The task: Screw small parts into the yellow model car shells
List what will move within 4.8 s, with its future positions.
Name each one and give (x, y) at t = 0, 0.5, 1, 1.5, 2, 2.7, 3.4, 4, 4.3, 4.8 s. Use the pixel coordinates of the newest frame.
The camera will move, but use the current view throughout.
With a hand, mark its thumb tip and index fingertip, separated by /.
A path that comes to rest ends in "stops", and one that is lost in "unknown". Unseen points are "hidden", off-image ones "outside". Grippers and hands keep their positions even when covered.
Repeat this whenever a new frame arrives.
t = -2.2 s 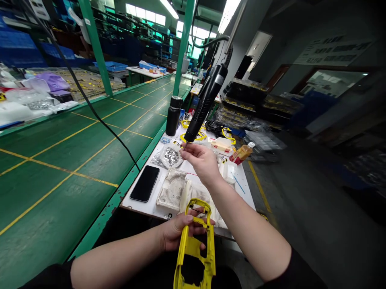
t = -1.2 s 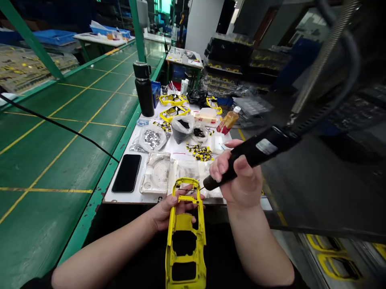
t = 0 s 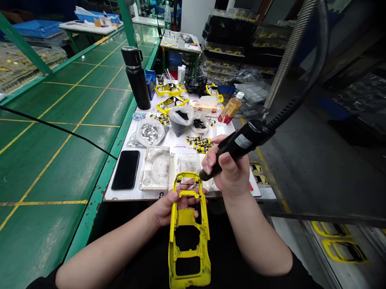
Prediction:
yellow model car shell: (189, 225) (188, 225) (188, 225) (188, 224) (189, 225) (189, 224) (189, 224) (196, 221) (199, 217) (188, 186)
black electric screwdriver: (235, 148) (236, 149) (235, 147) (234, 146) (234, 147) (230, 145) (232, 145) (209, 36) stops
left hand: (178, 194)/(196, 183) (176, 195)/(195, 182) (177, 194)/(196, 179) (177, 195)/(196, 180) (177, 195)/(194, 182) (176, 194)/(196, 179) (177, 194)/(194, 182) (189, 183)/(200, 185) (195, 192)/(199, 174) (192, 195)/(181, 160)
right hand: (220, 153)/(215, 142) (211, 164)/(211, 154) (209, 153)/(212, 149) (207, 151)/(210, 149) (208, 153)/(211, 144) (205, 150)/(209, 147) (207, 149)/(210, 149) (219, 151)/(226, 132) (234, 185)/(231, 174) (187, 222)/(201, 171)

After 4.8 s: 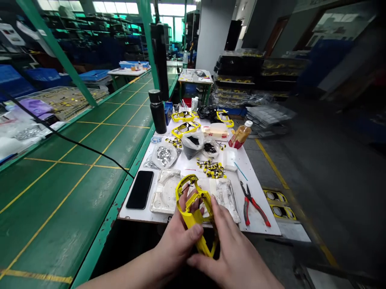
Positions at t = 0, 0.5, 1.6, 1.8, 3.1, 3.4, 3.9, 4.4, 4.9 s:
yellow model car shell: (197, 214) (200, 201) (196, 197) stops
left hand: (198, 225)/(191, 186) (161, 212)/(157, 193) (171, 205)/(174, 198) (171, 205)/(174, 199) (168, 205)/(170, 201) stops
right hand: (194, 255)/(210, 199) (209, 215)/(199, 185) (203, 211)/(193, 183) (203, 212)/(193, 184) (237, 177)/(242, 174) (243, 180)/(245, 174) (253, 179)/(254, 174) (246, 171)/(246, 168) (245, 167)/(247, 166)

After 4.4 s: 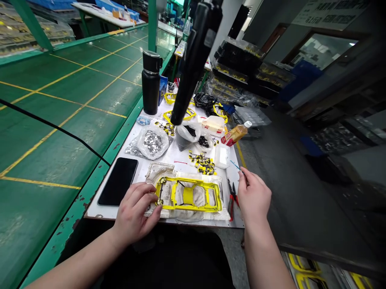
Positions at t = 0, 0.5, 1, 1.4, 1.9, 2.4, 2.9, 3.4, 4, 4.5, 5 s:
thin blue applicator stick: (237, 167) (235, 165) (235, 164) (235, 164) (235, 164) (242, 164) (206, 188) (194, 196) (193, 198) (196, 195) (192, 186)
left hand: (158, 203)/(158, 202) (158, 204)/(158, 202) (158, 204)/(158, 203) (158, 204)/(158, 202) (158, 204)/(158, 202) (158, 204)/(158, 202) (156, 206)/(158, 201) (151, 209)/(159, 201) stops
right hand: (241, 173)/(239, 168) (241, 168)/(240, 167) (242, 167)/(242, 165) (240, 169)/(239, 163) (240, 171)/(237, 164) (253, 171)/(254, 166) (227, 185)/(226, 185) (210, 194)/(210, 193) (206, 196)/(206, 195) (210, 194)/(211, 193) (204, 187)/(205, 186)

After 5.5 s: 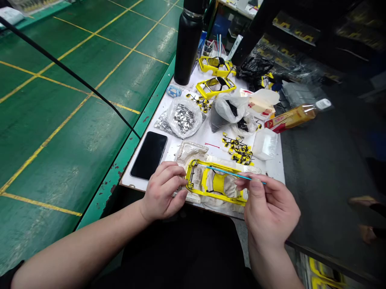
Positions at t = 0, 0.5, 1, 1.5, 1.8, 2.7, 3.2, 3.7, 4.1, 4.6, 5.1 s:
thin blue applicator stick: (233, 174) (233, 175) (229, 172) (280, 172) (299, 161) (274, 161) stops
metal tweezers: hidden hidden hidden hidden hidden hidden (271, 179) (256, 181) (284, 191) (311, 202) (235, 214)
small silver part: hidden hidden hidden hidden hidden hidden hidden hidden hidden (196, 130) (219, 216)
left hand: (185, 190)/(189, 187) (184, 189)/(189, 186) (184, 187)/(189, 185) (182, 188)/(188, 186) (179, 185)/(187, 185) (182, 177)/(186, 178) (184, 122)/(180, 126) (184, 127)/(181, 119) (186, 121)/(180, 118) (201, 129)/(190, 130) (226, 221)/(210, 216)
right hand: (251, 179)/(251, 176) (250, 179)/(249, 177) (248, 177)/(246, 174) (307, 184)/(308, 181) (301, 173)/(296, 165) (274, 172)/(269, 164) (276, 184)/(269, 181) (257, 188)/(254, 192) (276, 187)/(275, 188) (312, 205)/(301, 196) (243, 220)/(237, 216)

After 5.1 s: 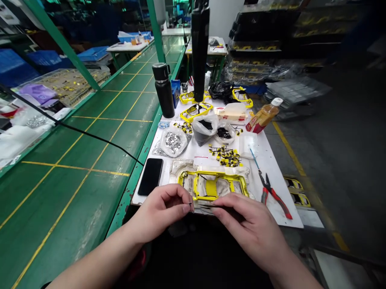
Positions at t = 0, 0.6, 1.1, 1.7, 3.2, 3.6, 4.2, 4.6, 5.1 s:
metal tweezers: (209, 206) (203, 211) (198, 196) (193, 177) (195, 175) (215, 184) (222, 195) (222, 195) (219, 195)
small silver part: (192, 206) (191, 213) (183, 195) hidden hidden hidden hidden hidden hidden
left hand: (194, 208)/(189, 209) (193, 215)/(188, 219) (182, 197)/(180, 197) (178, 183)/(179, 183) (179, 183)/(184, 178) (176, 153)/(176, 156) (178, 148)/(175, 144) (178, 145)/(174, 142) (177, 145)/(174, 145)
right hand: (215, 208)/(211, 207) (208, 212)/(207, 212) (203, 195)/(203, 198) (194, 177)/(199, 183) (199, 176)/(203, 182) (220, 186)/(219, 190) (229, 196)/(226, 201) (226, 196)/(223, 199) (225, 196)/(222, 201)

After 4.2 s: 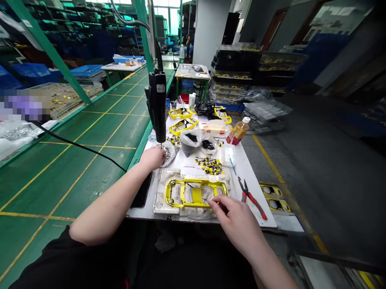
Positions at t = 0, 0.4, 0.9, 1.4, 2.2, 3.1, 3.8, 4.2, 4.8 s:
metal tweezers: (206, 200) (206, 200) (204, 201) (203, 197) (187, 216) (181, 215) (178, 201) stops
small silver part: hidden hidden hidden (171, 176) (176, 212) (172, 213) (171, 202) stops
left hand: (167, 159)/(165, 155) (167, 156)/(163, 154) (166, 156)/(163, 156) (171, 176)/(168, 174) (173, 215)/(175, 218) (167, 217)/(171, 214) (166, 205)/(168, 201) stops
right hand: (211, 201)/(210, 206) (209, 200)/(207, 205) (208, 200)/(206, 206) (208, 199)/(205, 200) (191, 217)/(189, 222) (186, 214)/(185, 221) (183, 201)/(187, 209) stops

